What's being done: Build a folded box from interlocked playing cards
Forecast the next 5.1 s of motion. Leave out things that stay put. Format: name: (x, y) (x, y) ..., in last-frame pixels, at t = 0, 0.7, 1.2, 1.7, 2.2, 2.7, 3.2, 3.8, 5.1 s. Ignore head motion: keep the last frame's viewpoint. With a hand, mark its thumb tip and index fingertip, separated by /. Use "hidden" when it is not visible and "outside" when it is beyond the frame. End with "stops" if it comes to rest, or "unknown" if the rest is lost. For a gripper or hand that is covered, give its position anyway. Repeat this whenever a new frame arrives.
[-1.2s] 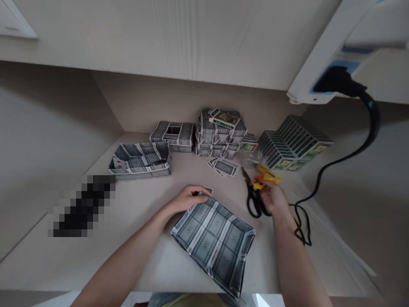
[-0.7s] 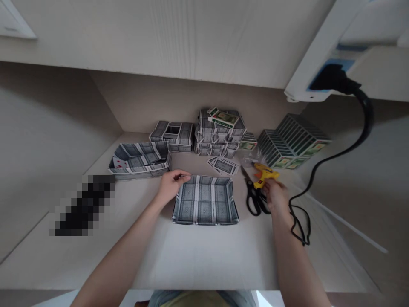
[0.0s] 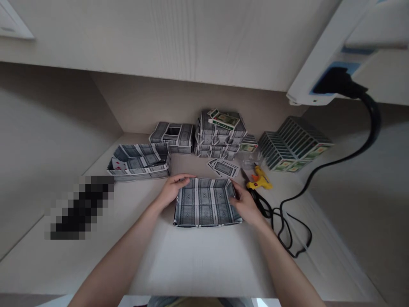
open tray of grey playing cards: (206, 203) (209, 207) (208, 207) (205, 212) (203, 228) (206, 233) (209, 233) (204, 232) (188, 219)
left hand: (192, 180)/(195, 178) (194, 183)/(196, 184) (195, 182)/(197, 183) (185, 185)/(191, 180) (194, 189)/(200, 186) (200, 185)/(199, 187) (200, 183)/(198, 186) (200, 183)/(201, 183) (171, 183)/(177, 177)
right hand: (229, 198)/(225, 179) (233, 196)/(225, 183) (227, 190)/(225, 182) (229, 194)/(226, 178) (214, 190)/(211, 190) (209, 185)/(210, 187) (209, 184)/(207, 186) (207, 183)/(203, 178) (235, 182)/(231, 183)

